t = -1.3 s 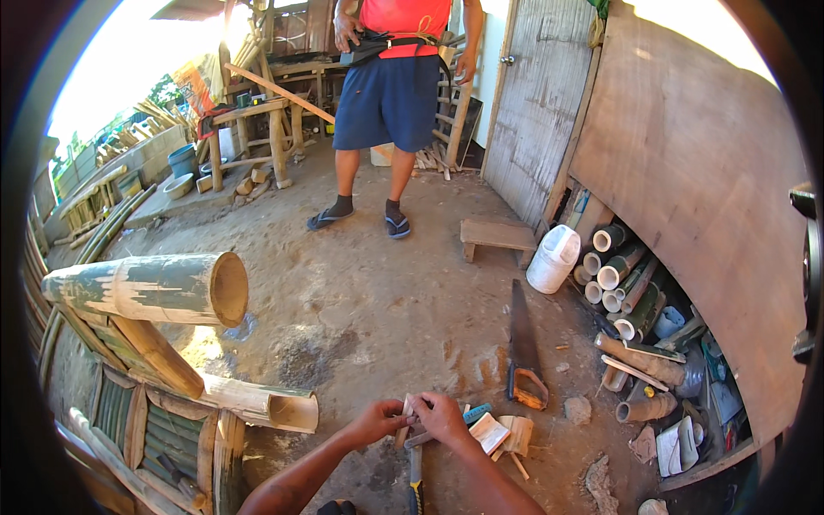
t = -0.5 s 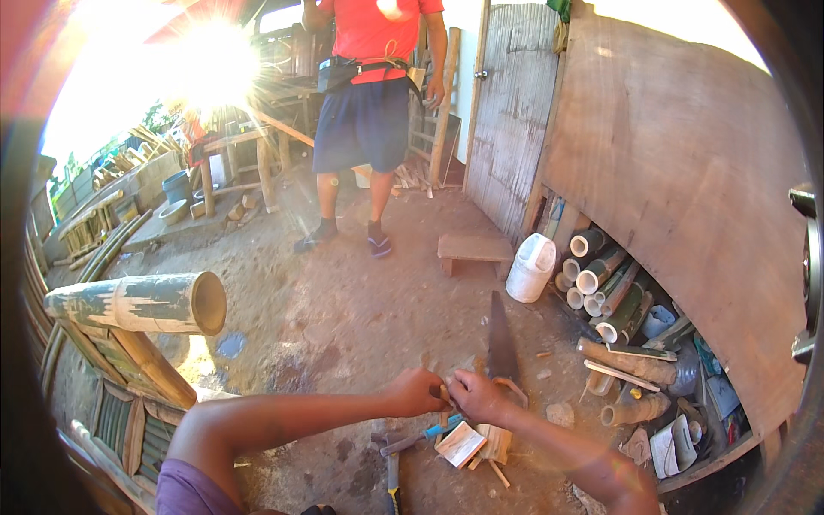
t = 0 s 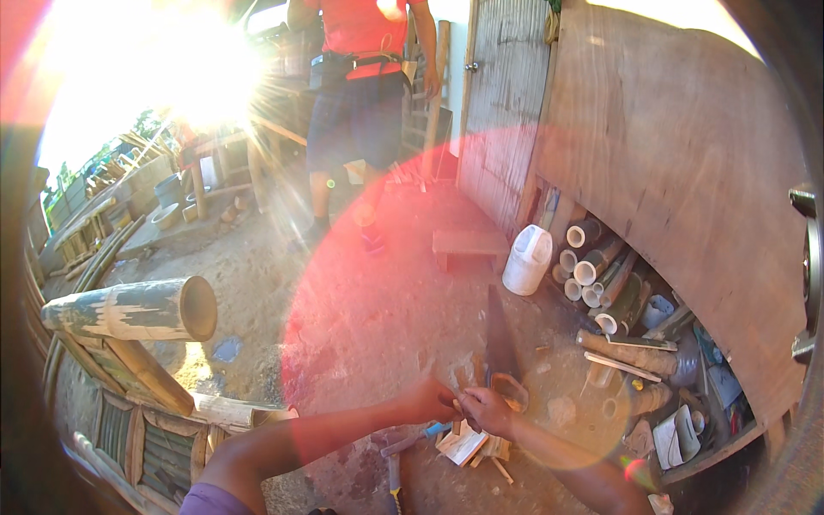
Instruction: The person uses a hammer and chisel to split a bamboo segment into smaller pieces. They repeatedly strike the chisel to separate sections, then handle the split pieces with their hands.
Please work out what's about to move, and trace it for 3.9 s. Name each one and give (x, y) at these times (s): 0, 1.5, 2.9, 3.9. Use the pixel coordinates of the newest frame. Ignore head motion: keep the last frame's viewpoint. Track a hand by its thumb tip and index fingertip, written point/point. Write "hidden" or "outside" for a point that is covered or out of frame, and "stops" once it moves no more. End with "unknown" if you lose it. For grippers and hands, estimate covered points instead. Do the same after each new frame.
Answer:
short split bamboo strip: (461, 406) (457, 409) (448, 407) (450, 384)
left hand: (457, 414)/(450, 411) (463, 394)/(459, 391) (448, 394)/(448, 386) (448, 390)/(448, 381)
right hand: (458, 396)/(461, 409) (461, 381)/(462, 387) (453, 385)/(455, 390) (458, 383)/(455, 381)

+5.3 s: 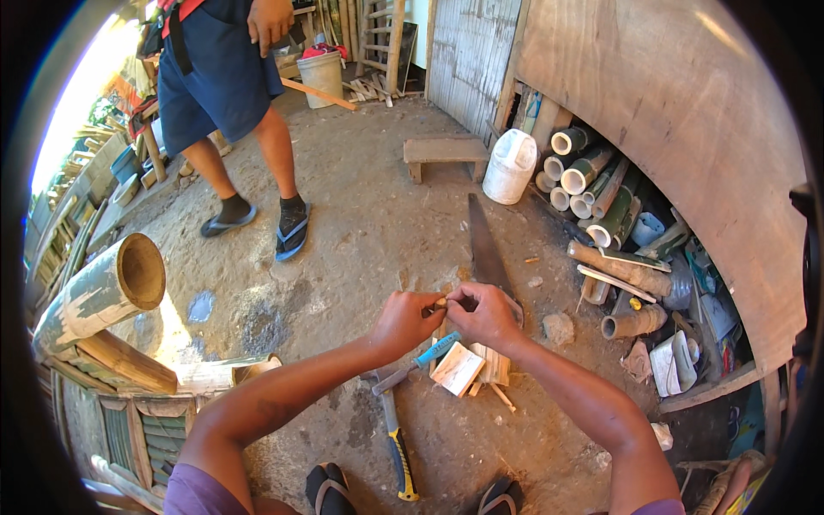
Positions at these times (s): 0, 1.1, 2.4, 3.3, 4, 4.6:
short split bamboo strip: (440, 305) (467, 339) (448, 360) (450, 340) (441, 318) (442, 318)
left hand: (441, 316)/(440, 303) (438, 325)/(441, 322) (412, 378)/(421, 361) (443, 318)/(440, 314) (434, 292)/(436, 304) (431, 292)/(436, 303)
right hand: (448, 304)/(450, 305) (483, 304)/(477, 314) (463, 350)/(461, 349) (450, 348)/(454, 344) (435, 337)/(441, 338) (437, 336)/(440, 336)

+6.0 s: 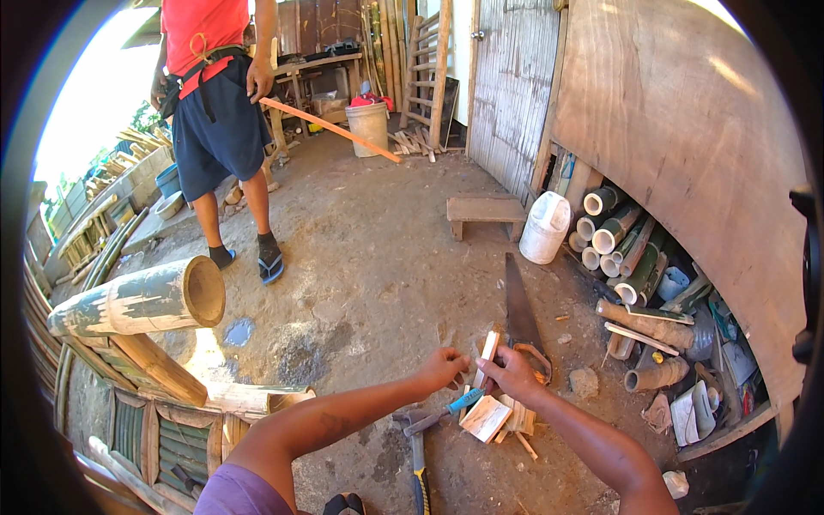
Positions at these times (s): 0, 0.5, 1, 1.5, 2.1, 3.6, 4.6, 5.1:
short split bamboo strip: (487, 359) (484, 360) (484, 368) (492, 362) (483, 366) (488, 383) (510, 370) (487, 380)
left hand: (471, 356)/(468, 365) (476, 357)/(476, 364) (478, 368)/(476, 375) (475, 361)/(473, 369) (473, 366)/(471, 377) (479, 370)/(477, 377) (470, 438)/(464, 439) (482, 399)/(477, 398)
right hand: (478, 361)/(481, 365) (476, 367)/(478, 364) (476, 375)/(479, 373) (485, 366)/(489, 369) (482, 363)/(481, 370) (484, 376)/(485, 386) (507, 365)/(506, 374) (483, 382)/(486, 385)

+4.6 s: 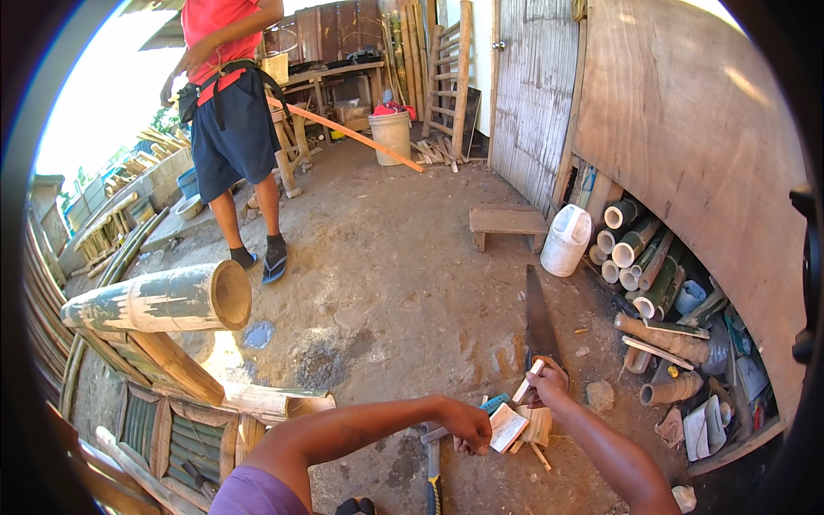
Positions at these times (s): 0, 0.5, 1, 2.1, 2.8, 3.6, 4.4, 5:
short split bamboo strip: (528, 381) (505, 390) (508, 387) (508, 388) (505, 388) (498, 393) (503, 428) (502, 427)
left hand: (486, 447)/(480, 448) (499, 409)/(494, 408) (495, 404)/(484, 402) (491, 399)/(487, 410) (488, 397)/(479, 405) (485, 380)/(481, 386) (470, 408)/(473, 406) (445, 423)/(441, 418)
right hand: (525, 376)/(524, 385) (502, 392)/(505, 395) (502, 392)/(507, 394) (510, 385)/(513, 385) (508, 386)/(513, 385) (499, 395)/(510, 384) (515, 418)/(525, 418) (438, 468)/(456, 466)

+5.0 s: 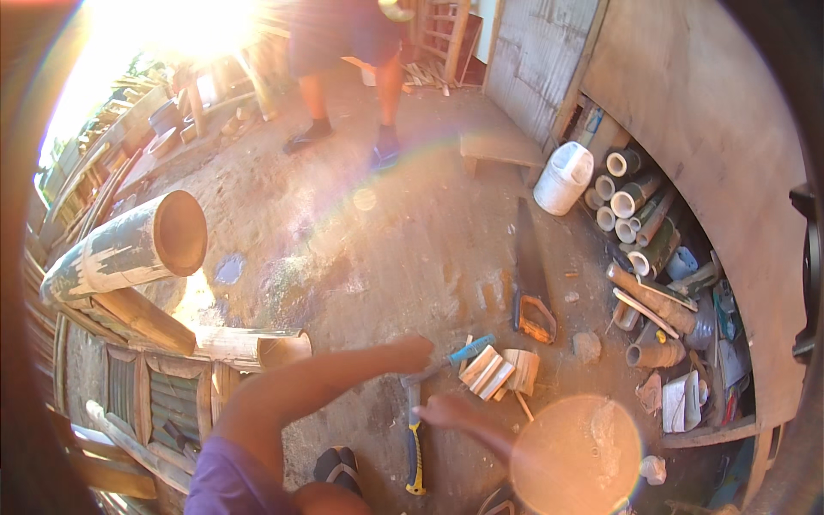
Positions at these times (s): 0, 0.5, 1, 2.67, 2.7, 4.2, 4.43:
claw hammer with yellow and black handle: (415, 427) (424, 430) (404, 370) (424, 335) (425, 333) (454, 316) (428, 323)
chisel with blue handle: (451, 359) (426, 331) (289, 272) (313, 258) (314, 259) (307, 249) (304, 249)
left hand: (427, 363)/(422, 357) (428, 345)/(426, 330) (315, 291)/(306, 261) (327, 266)/(316, 256) (326, 266)/(317, 256) (325, 238)/(307, 244) (321, 239)/(308, 242)
right hand: (419, 413)/(437, 410) (410, 419)/(415, 417) (399, 361)/(403, 332) (411, 344)/(416, 327) (411, 343)/(415, 326) (435, 323)/(435, 308) (412, 319)/(425, 316)

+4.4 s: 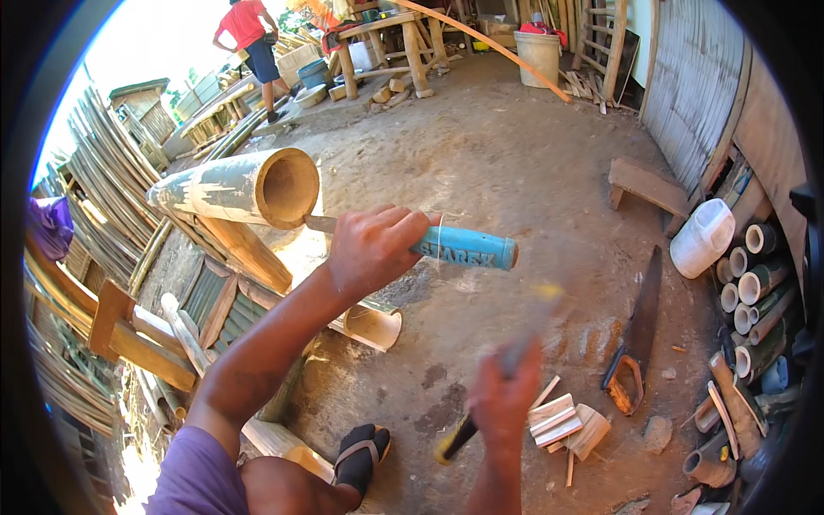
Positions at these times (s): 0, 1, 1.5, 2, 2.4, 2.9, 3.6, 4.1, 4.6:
claw hammer with yellow and black handle: (506, 363) (545, 365) (486, 381) (523, 394) (530, 404) (558, 371) (589, 370) (501, 315) (512, 342)
chisel with blue handle: (409, 239) (402, 240) (367, 286) (423, 353) (402, 174) (402, 172) (402, 162) (395, 158) (369, 180)
left hand: (434, 232)/(419, 232) (414, 235)/(418, 227) (394, 269)/(370, 277) (444, 330)/(433, 322) (426, 180)/(409, 172) (426, 177)/(407, 171) (411, 164)/(411, 150) (412, 160)/(404, 150) (386, 175)/(375, 169)
right hand: (500, 346)/(514, 348) (505, 353)/(520, 351) (467, 377)/(475, 378) (510, 374)/(523, 376) (511, 385)/(528, 385) (524, 346)/(540, 347) (550, 330)/(565, 329) (494, 311)/(505, 303) (484, 327)/(503, 323)

